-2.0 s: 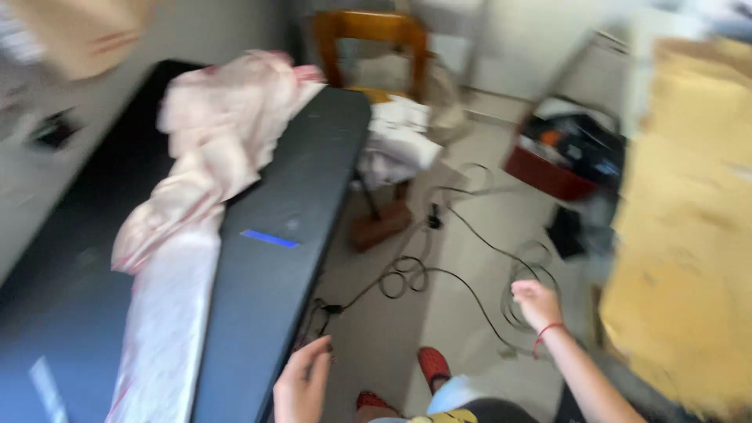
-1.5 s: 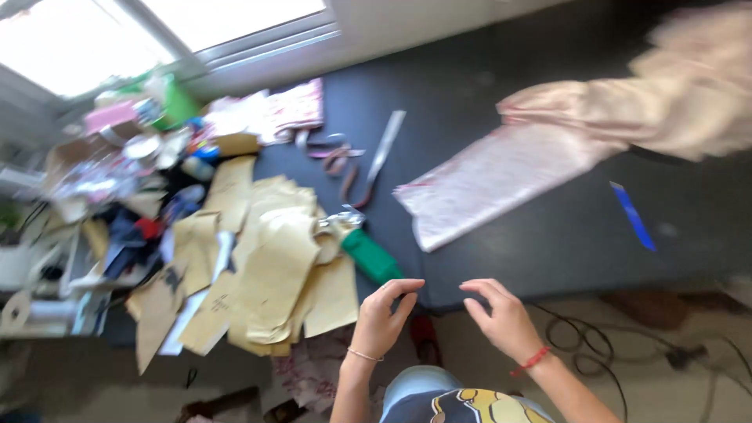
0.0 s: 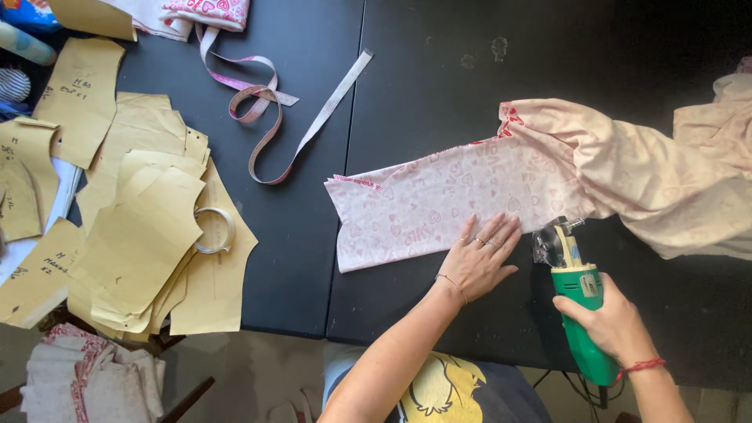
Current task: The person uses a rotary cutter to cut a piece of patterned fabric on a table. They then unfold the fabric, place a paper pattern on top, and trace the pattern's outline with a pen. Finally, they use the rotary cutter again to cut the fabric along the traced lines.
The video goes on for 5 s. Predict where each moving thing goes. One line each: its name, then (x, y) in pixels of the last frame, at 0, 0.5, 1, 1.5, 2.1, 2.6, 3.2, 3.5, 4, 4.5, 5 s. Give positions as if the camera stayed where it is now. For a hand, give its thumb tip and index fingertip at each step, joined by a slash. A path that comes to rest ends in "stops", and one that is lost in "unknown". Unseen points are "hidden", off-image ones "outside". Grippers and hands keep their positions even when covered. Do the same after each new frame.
green electric rotary cutter: (579, 303) (575, 276) (570, 250) (559, 214) (553, 172) (564, 149) (581, 275) (590, 324) (576, 307) (563, 298) (547, 290)
pale pink folded fabric piece: (452, 206) (452, 206) (452, 206) (452, 206) (452, 206) (452, 206) (410, 241) (410, 240) (408, 237) stops
left hand: (516, 267)/(521, 227) (514, 261)/(521, 224) (513, 259)/(520, 224) (513, 256)/(519, 222) (511, 255)/(514, 233) (506, 253)/(510, 223) (419, 322)/(436, 331) (481, 277)/(481, 278) (489, 283)/(490, 280) stops
right hand: (557, 299)/(577, 288) (560, 280)/(575, 271) (553, 253)/(569, 243) (544, 217)/(551, 205) (539, 178)/(547, 169) (555, 165)/(559, 141) (581, 301)/(580, 255) (591, 351)/(589, 311) (579, 334)/(576, 294) (567, 325)/(567, 285) (553, 313)/(553, 275)

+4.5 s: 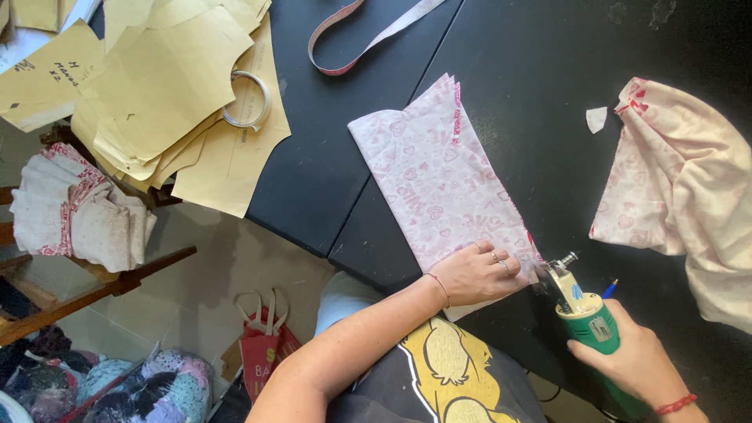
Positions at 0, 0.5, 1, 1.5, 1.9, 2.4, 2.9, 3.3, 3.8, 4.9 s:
green electric rotary cutter: (590, 325) (582, 311) (573, 291) (562, 266) (553, 248) (542, 222) (560, 194) (561, 188) (549, 184) (494, 170)
pale pink folded fabric piece: (444, 194) (442, 194) (442, 195) (442, 191) (441, 193) (441, 193) (441, 210) (441, 206) stops
left hand: (516, 278)/(519, 279) (513, 279)/(518, 278) (510, 278)/(516, 280) (510, 287)/(528, 281) (511, 286)/(513, 285) (508, 286)/(516, 287) (461, 211)/(468, 203) (462, 214)/(470, 202) (459, 212)/(468, 203) (455, 212)/(463, 211)
right hand: (572, 348)/(589, 311) (566, 332)/(582, 296) (555, 312)/(571, 280) (544, 290)/(560, 255) (534, 269)/(553, 238) (527, 243)/(541, 210) (562, 231)/(563, 194) (567, 225)/(559, 183) (556, 218)/(548, 177) (477, 189)/(497, 168)

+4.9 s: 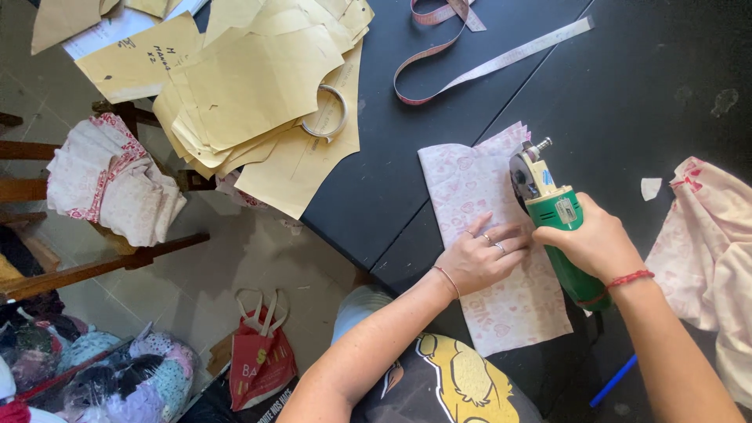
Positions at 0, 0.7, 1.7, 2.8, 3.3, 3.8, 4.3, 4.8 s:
green electric rotary cutter: (557, 220) (550, 190) (564, 220) (641, 421) (493, 400) (459, 353) (469, 343) (496, 325)
pale pink folded fabric piece: (493, 241) (495, 243) (503, 250) (530, 272) (553, 291) (538, 283) (535, 280) (543, 283)
left hand: (514, 253)/(522, 253) (514, 251)/(522, 253) (478, 166)/(494, 142) (587, 339)/(604, 310) (461, 264)/(478, 264) (443, 264)/(465, 274) (442, 263)/(460, 273) (446, 266)/(458, 272)
right hand: (539, 235)/(558, 218) (532, 203)/(550, 189) (554, 243)/(563, 225) (614, 418)/(605, 409) (475, 401)/(491, 395) (440, 343)/(461, 356) (449, 333)/(472, 343) (470, 324)/(500, 314)

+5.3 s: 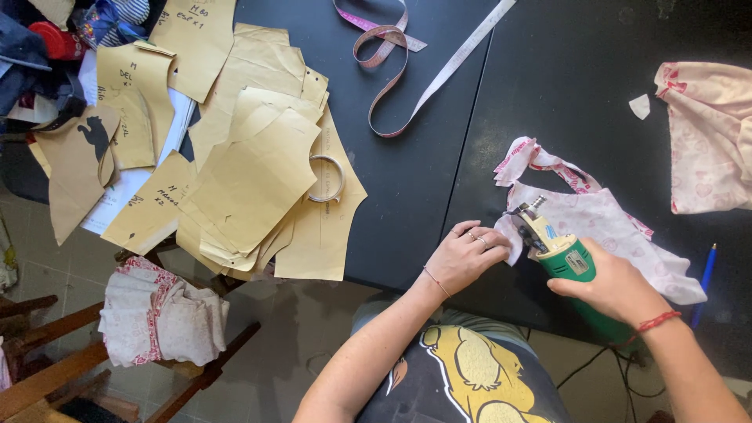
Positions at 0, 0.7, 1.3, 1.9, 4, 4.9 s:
green electric rotary cutter: (568, 266) (522, 284) (522, 254) (562, 294) hidden outside
pale pink folded fabric piece: (599, 229) (595, 239) (594, 238) (614, 244) (594, 239) (544, 251)
narrow pink fabric scrap strip: (546, 161) (542, 162) (532, 157) (525, 159) hidden hidden
left hand: (499, 245)/(505, 254) (474, 226)/(488, 233) (478, 229)/(482, 236) (440, 204)/(445, 205) (396, 277)/(409, 280) (448, 224)/(443, 206)
right hand: (551, 286)/(566, 258) (501, 283)/(523, 290) (497, 243)/(535, 252) (541, 295)/(561, 286) (671, 286)/(675, 274) (639, 267)/(658, 261)

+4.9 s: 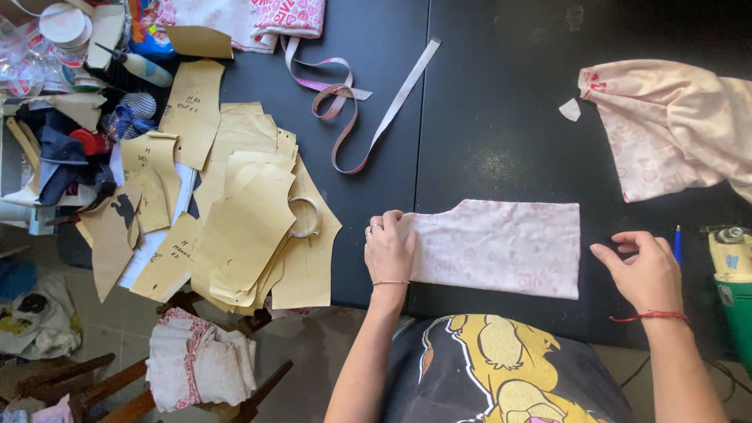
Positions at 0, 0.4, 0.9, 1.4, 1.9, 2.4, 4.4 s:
pale pink folded fabric piece: (493, 247) (488, 245) (508, 138) (502, 138) (512, 175) (547, 68) (487, 192)
red heart-print fabric piece: hidden hidden hidden hidden (514, 135) (514, 29) (459, 70)
left hand: (409, 235)/(399, 219) (412, 218)/(397, 222) (420, 123)/(409, 127) (409, 122)/(407, 124) (428, 149)/(435, 140) (430, 91)/(417, 87) (418, 246)/(423, 235)
right hand: (596, 250)/(615, 242) (552, 231)/(570, 227) (576, 109)/(598, 109) (574, 122)/(592, 118) (609, 190)/(615, 188) (644, 76)/(655, 72) unknown

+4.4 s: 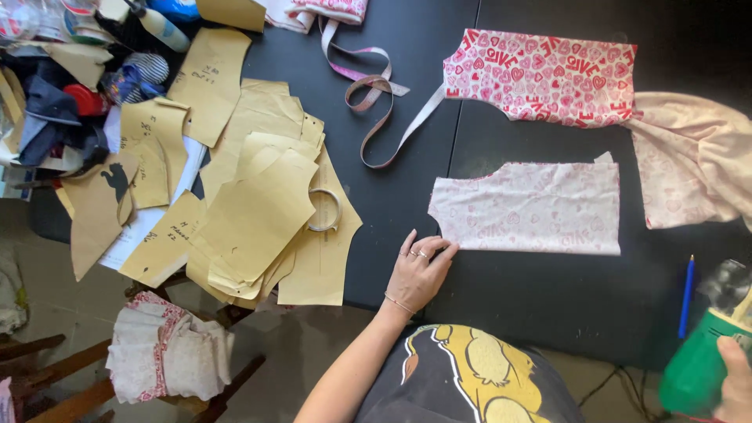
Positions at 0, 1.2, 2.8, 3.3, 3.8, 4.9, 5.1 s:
green electric rotary cutter: hidden (502, 298) (631, 260) hidden hidden outside outside
pale pink folded fabric piece: (529, 211) (528, 211) (538, 201) (538, 201) (538, 201) (538, 201) (558, 174)
red heart-print fabric piece: (541, 78) (541, 78) (541, 78) (541, 78) (551, 77) (553, 218) (539, 221)
left hand: (449, 259)/(457, 248) (422, 256)/(434, 254) (356, 326)/(359, 335) (340, 347)/(333, 351) (451, 104)/(444, 90) (439, 232)/(461, 216) (458, 206)/(438, 199)

